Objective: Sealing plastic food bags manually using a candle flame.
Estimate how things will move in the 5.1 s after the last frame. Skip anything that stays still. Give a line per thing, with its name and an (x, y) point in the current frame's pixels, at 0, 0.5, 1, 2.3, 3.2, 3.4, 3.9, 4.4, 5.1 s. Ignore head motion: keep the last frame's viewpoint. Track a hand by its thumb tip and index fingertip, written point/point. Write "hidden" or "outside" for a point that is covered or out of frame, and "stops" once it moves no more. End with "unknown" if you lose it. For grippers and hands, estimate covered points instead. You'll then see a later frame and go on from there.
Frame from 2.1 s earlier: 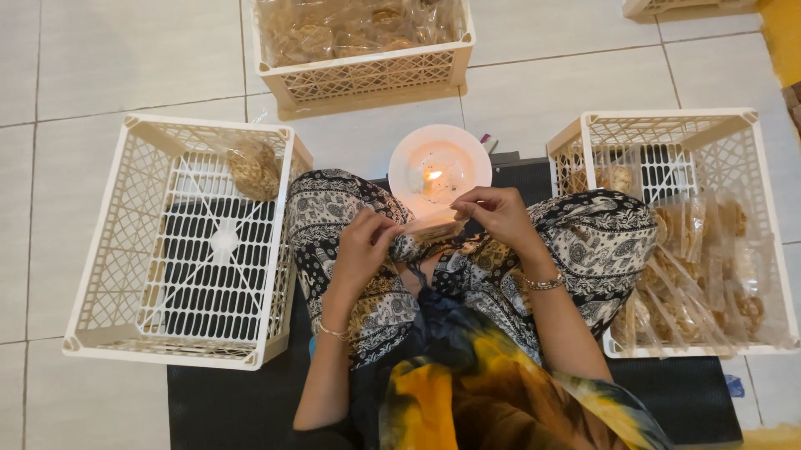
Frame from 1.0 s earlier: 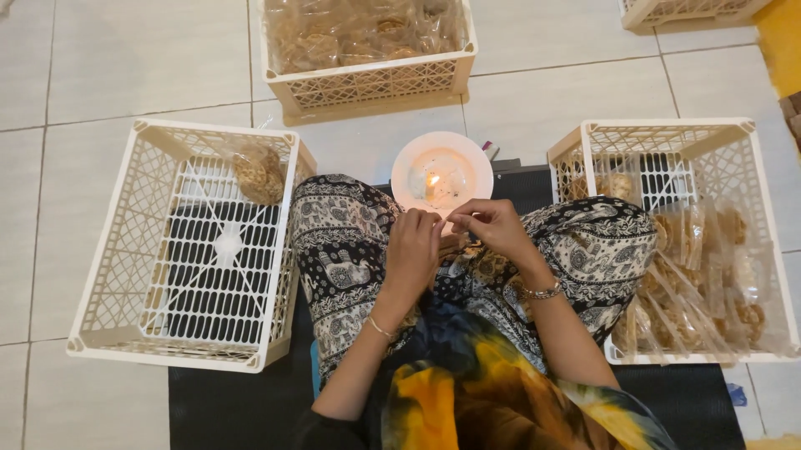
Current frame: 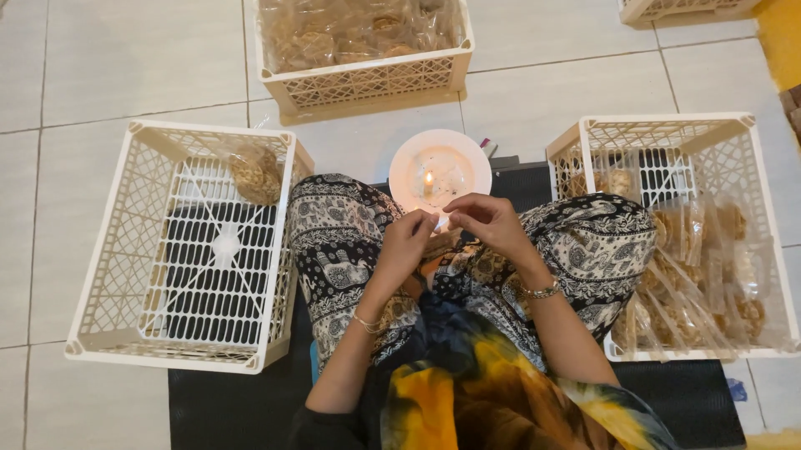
left hand: (437, 218)/(438, 232) (428, 217)/(432, 231) (431, 222)/(437, 234) (431, 215)/(431, 220) (428, 216)/(425, 221) (426, 217)/(423, 222) (425, 216)/(423, 221) (427, 219)/(425, 223) (415, 222)/(417, 227)
right hand: (453, 217)/(446, 209) (444, 224)/(439, 214) (444, 220)/(438, 213) (456, 199)/(442, 197) (445, 207)/(437, 207) (444, 206)/(437, 206) (440, 209)/(431, 209) (452, 201)/(440, 202) (456, 196)/(445, 198)

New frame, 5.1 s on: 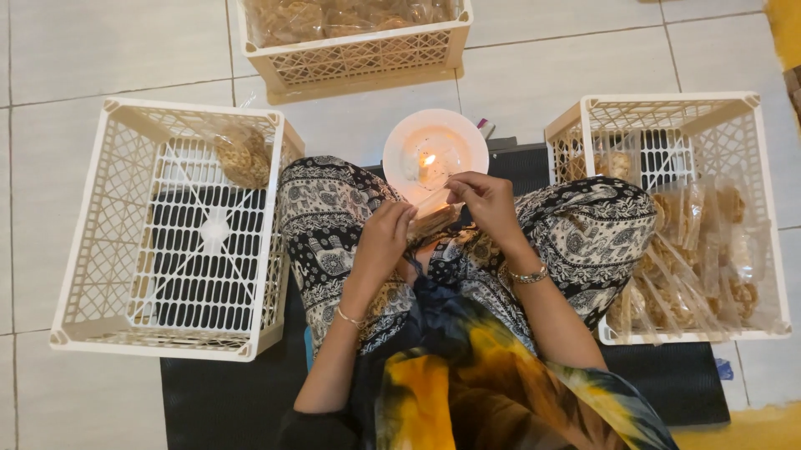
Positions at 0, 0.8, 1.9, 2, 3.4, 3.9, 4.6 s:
clear plastic bag of round crackers: (432, 217) (427, 218) (431, 223) (430, 223) (414, 223) (418, 214) (419, 219)
left hand: (412, 210)/(414, 215) (388, 212)/(391, 220) (422, 211)/(415, 214) (420, 212)/(417, 215) (387, 209)/(391, 213) (387, 195)/(390, 193) (385, 185)/(392, 192)
right hand: (454, 182)/(443, 184) (452, 186)/(443, 186) (442, 196)/(433, 196) (443, 195)/(433, 194) (437, 188)/(430, 189) (443, 180)/(438, 185) (445, 180)/(439, 185)

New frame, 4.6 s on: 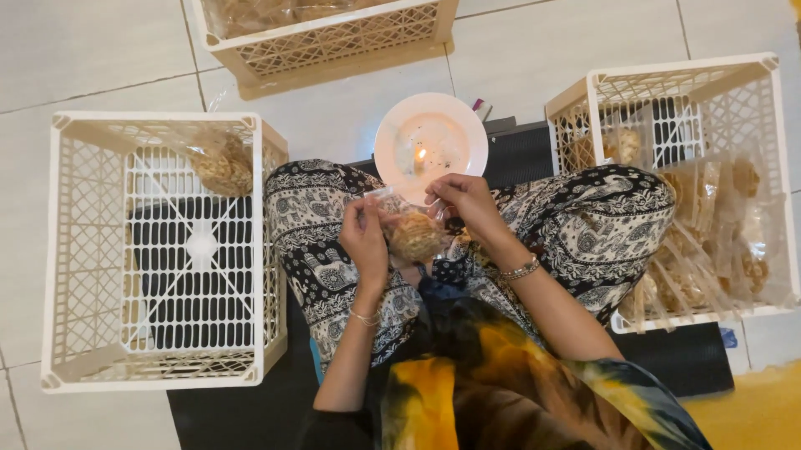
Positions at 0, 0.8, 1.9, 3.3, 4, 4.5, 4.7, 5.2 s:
clear plastic bag of round crackers: (412, 229) (415, 229) (417, 228) (418, 232) (417, 242) stops
left hand: (372, 196)/(379, 202) (374, 193)/(382, 204) (372, 193)/(381, 203) (376, 191)/(386, 200) (367, 210)/(381, 214) (368, 214)/(381, 217) (371, 214)/(383, 218) (374, 210)/(386, 215)
right hand: (437, 183)/(431, 188) (420, 177)/(420, 182) (422, 177)/(420, 183) (434, 180)/(429, 186) (434, 196)/(432, 195) (431, 202)/(430, 197) stops

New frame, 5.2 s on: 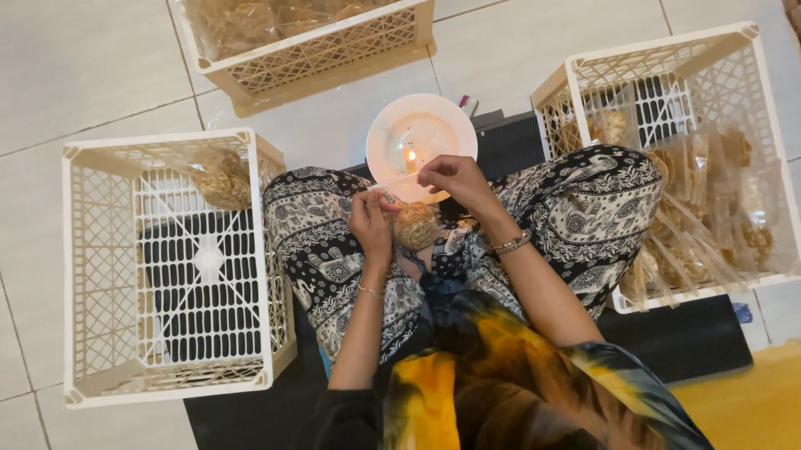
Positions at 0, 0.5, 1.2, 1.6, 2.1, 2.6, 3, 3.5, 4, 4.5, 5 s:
left hand: (370, 190)/(382, 194) (368, 189)/(380, 193) (367, 185)/(376, 190) (365, 179)/(378, 191) (365, 182)/(373, 193) (369, 175)/(378, 187) (370, 173)/(378, 183) (368, 171)/(378, 179) (372, 168)/(381, 178) (375, 167)/(385, 176) (375, 174)/(386, 180)
right hand: (419, 176)/(420, 172) (423, 175)/(424, 157) (419, 164)/(421, 174) (412, 163)/(415, 174) (416, 161)/(417, 173) (420, 160)/(419, 171) (424, 161)/(420, 171) (422, 157)/(420, 168) (426, 158)/(422, 166) stops

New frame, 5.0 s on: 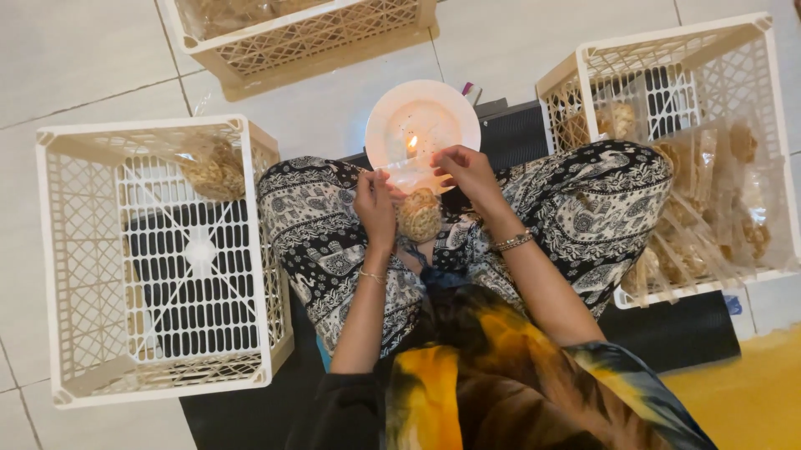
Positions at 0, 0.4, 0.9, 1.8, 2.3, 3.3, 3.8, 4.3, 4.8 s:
right hand: (437, 157)/(435, 159) (434, 163)/(434, 165) (426, 171)/(427, 163) (427, 168)/(430, 159) (434, 163)/(444, 127) (435, 155)/(433, 162) (434, 152)/(432, 159) stops

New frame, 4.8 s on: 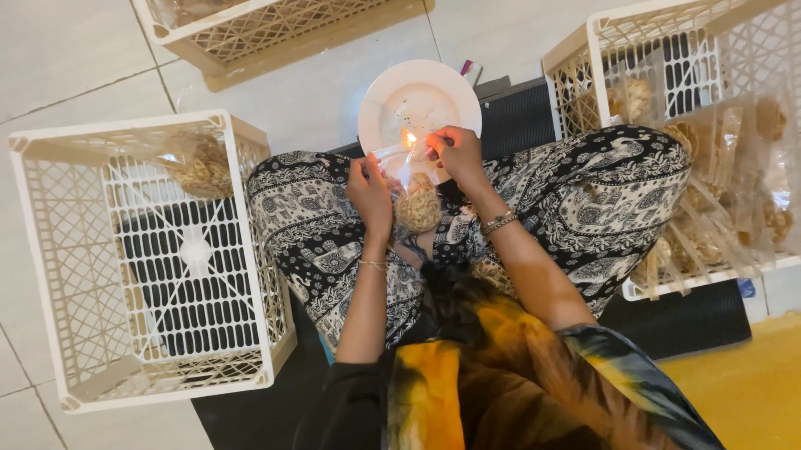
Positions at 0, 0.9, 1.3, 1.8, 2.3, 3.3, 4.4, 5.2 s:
right hand: (430, 138)/(427, 143) (437, 148)/(431, 143) (427, 159)/(427, 154) (425, 167)/(427, 161) (414, 173)/(417, 157) (434, 156)/(432, 156) (429, 138)/(429, 142) (429, 134)/(430, 139)

